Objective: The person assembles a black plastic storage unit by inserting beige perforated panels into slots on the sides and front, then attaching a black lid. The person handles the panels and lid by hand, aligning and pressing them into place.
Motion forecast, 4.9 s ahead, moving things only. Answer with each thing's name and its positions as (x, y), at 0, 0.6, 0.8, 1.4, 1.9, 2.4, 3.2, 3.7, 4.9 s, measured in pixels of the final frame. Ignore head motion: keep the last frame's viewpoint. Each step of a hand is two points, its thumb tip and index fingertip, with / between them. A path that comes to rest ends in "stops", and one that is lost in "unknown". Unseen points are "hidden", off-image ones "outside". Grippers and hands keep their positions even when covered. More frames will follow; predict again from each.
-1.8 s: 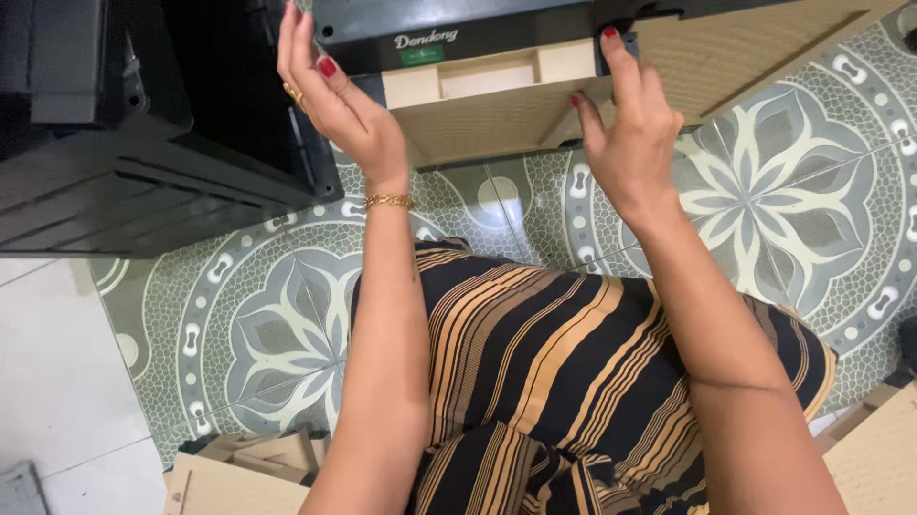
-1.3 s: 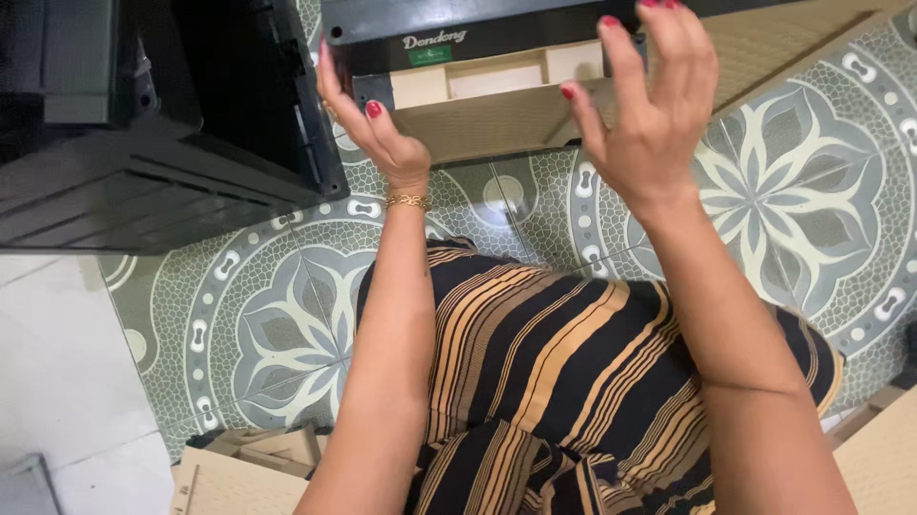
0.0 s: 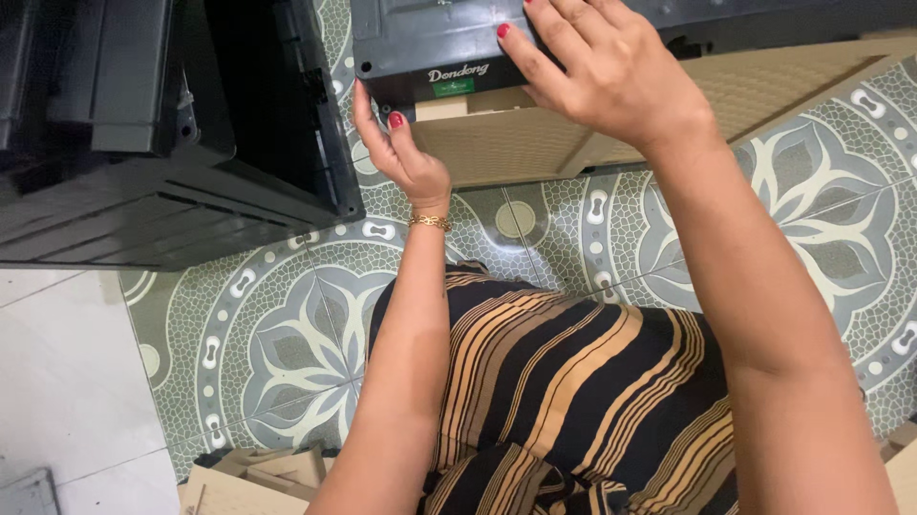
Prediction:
black plastic cabinet lid: (673, 31) (666, 24) (666, 24) (518, 33) (513, 37) (605, 35) (625, 43) (615, 39) (616, 34)
left hand: (395, 117)/(358, 78) (399, 113)/(355, 72) (399, 116)/(355, 73) (405, 102)/(357, 66) (404, 105)/(370, 72) (395, 120)/(366, 79) (397, 126)/(374, 86) (402, 128)/(371, 98) (394, 123)/(378, 88)
right hand: (537, 76)/(522, 31) (539, 78)/(521, 31) (542, 78)/(519, 31) (555, 72)/(528, 27) (561, 77)/(535, 29) (470, 104)/(446, 69) (403, 124)/(389, 107) (339, 126)/(384, 87) (467, 96)/(439, 58)

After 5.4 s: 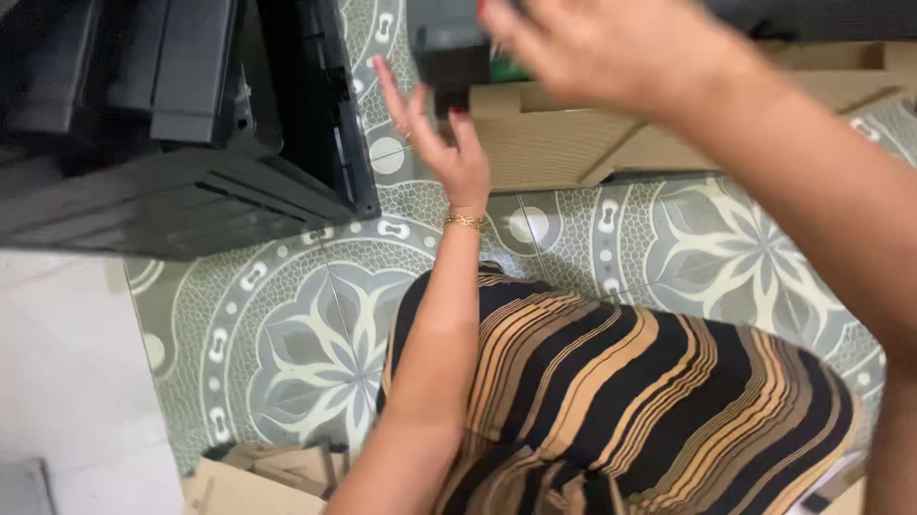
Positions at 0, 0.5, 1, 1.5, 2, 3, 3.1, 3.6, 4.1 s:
black plastic cabinet lid: (731, 17) (659, 29) (675, 42) (698, 49) (697, 40) (680, 47) (684, 45) (681, 45) (695, 42)
left hand: (454, 110)/(429, 81) (452, 99)/(396, 58) (489, 112)/(407, 57) (479, 102)/(442, 59) (459, 106)/(395, 49) (458, 111)/(420, 55) (456, 112)/(419, 55) (455, 112)/(393, 75) (453, 112)/(410, 57)
right hand: (548, 58)/(491, 15) (537, 82)/(491, 35) (535, 127)/(503, 46) (537, 100)/(513, 52) (535, 137)/(547, 71) (493, 111)/(465, 66) (487, 115)/(463, 65) (480, 113)/(463, 64) (472, 99)/(466, 51)

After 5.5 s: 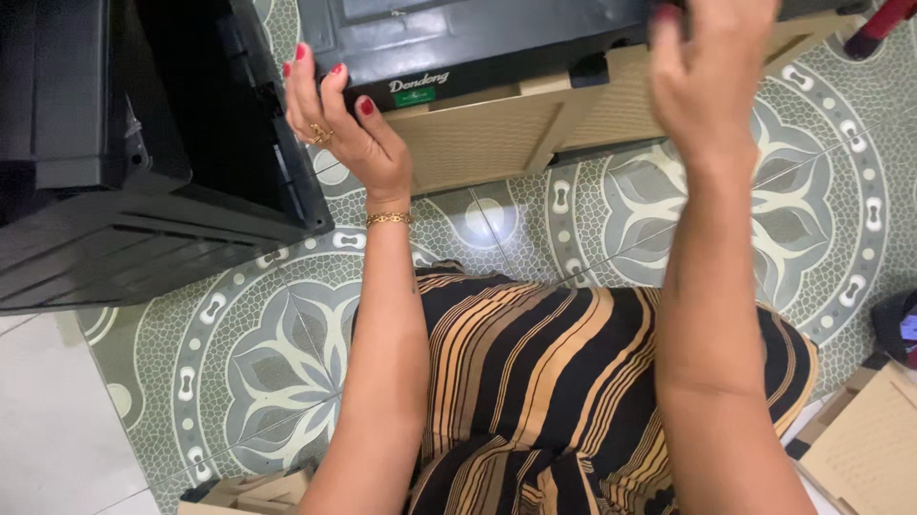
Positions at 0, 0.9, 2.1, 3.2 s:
black plastic cabinet lid: (552, 31) (575, 28) (565, 27) (540, 20)
beige perforated door panel: (473, 143) (514, 138) (508, 146) (488, 144)
beige perforated door panel: (638, 97) (746, 73) (786, 80) (754, 93)
left hand: (364, 100)/(346, 70) (497, 112)/(530, 91) (611, 108)/(645, 84) (609, 90)/(609, 81)

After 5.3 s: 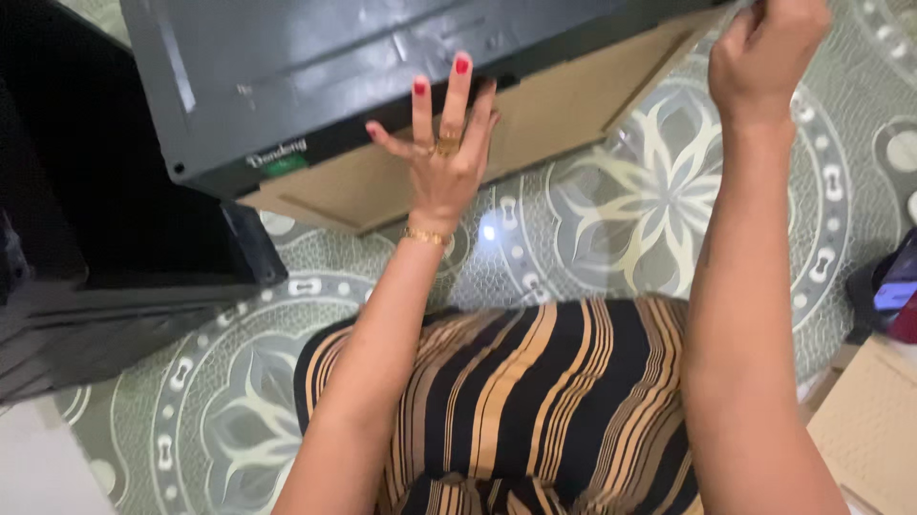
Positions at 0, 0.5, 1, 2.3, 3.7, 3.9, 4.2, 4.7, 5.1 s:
black plastic cabinet lid: (408, 50) (399, 52) (404, 48) (405, 24) (400, 38) (397, 41) (411, 35) stops
beige perforated door panel: (587, 97) (571, 97) (577, 104) (580, 77) (585, 93) (578, 97) (581, 101) (581, 95) (587, 92)

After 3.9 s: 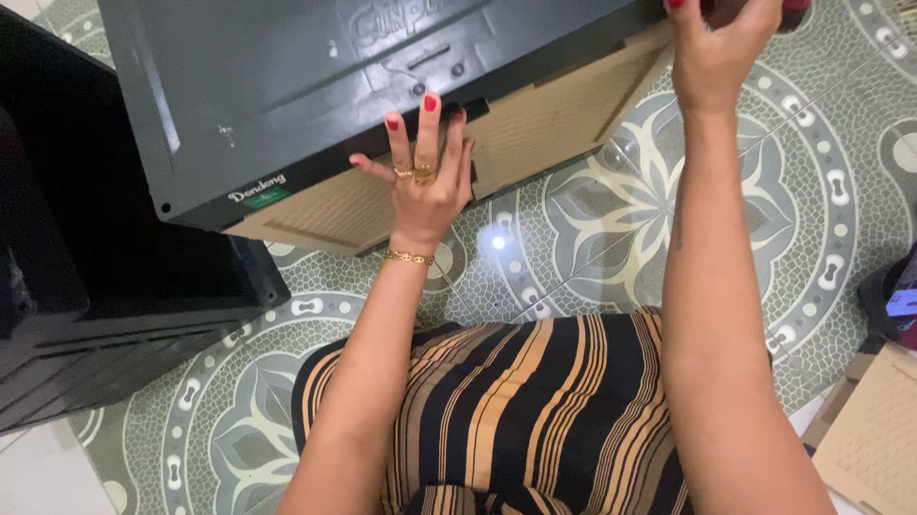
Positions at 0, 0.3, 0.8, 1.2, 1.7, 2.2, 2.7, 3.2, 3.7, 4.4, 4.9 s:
beige perforated door panel: (559, 117) (562, 121) (561, 115) (567, 112) (575, 113) (570, 107) stops
right hand: (675, 3)/outside (675, 11)/outside (684, 6)/outside (642, 54)/outside (636, 79)/(690, 32) (655, 68)/(680, 21) (624, 90)/(639, 71) (594, 163)/(619, 125) (593, 151)/(605, 131) (605, 111)/(630, 89) (606, 114)/(620, 103)

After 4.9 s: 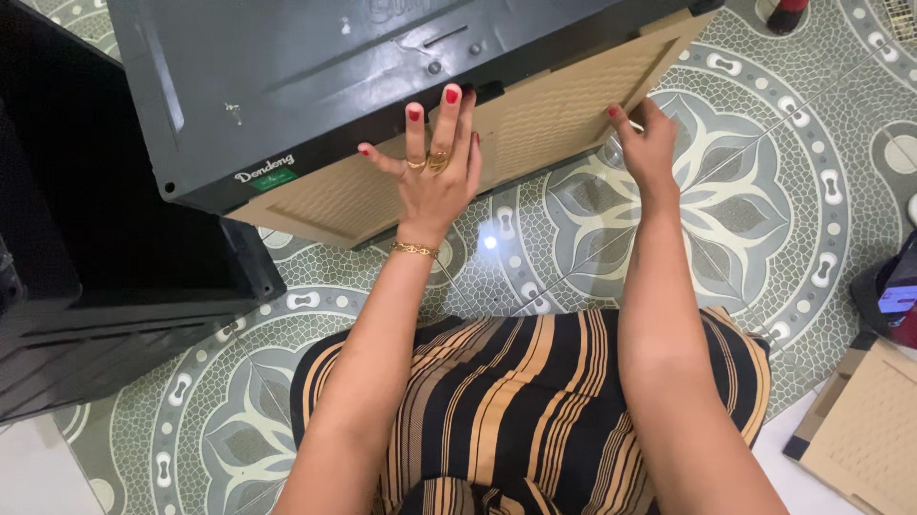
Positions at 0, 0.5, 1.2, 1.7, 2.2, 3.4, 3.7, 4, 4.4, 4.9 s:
black plastic cabinet lid: (394, 54) (394, 58) (402, 50) (392, 57) (400, 66) (390, 62) (375, 57) (353, 44) (313, 34) (311, 16)
beige perforated door panel: (344, 197) (344, 197) (344, 197) (344, 197) (344, 197) (356, 183) (340, 181) (313, 163) (273, 138) (263, 112)
beige perforated door panel: (573, 100) (572, 106) (571, 112) (560, 110) (556, 116) (507, 138) (491, 151) (459, 158) (445, 155) (426, 160)
left hand: (469, 134)/(467, 96) (471, 139)/(470, 103) (473, 141)/(472, 103) (467, 140)/(468, 102) (466, 143)/(467, 106) (319, 143)/(258, 125) (274, 142)/(225, 115) (228, 122)/(191, 91) (170, 87)/(135, 38) (136, 36)/outside
right hand: (609, 110)/(623, 100) (765, 24)/(760, 8) (734, 9)/outside (681, 19)/outside unknown

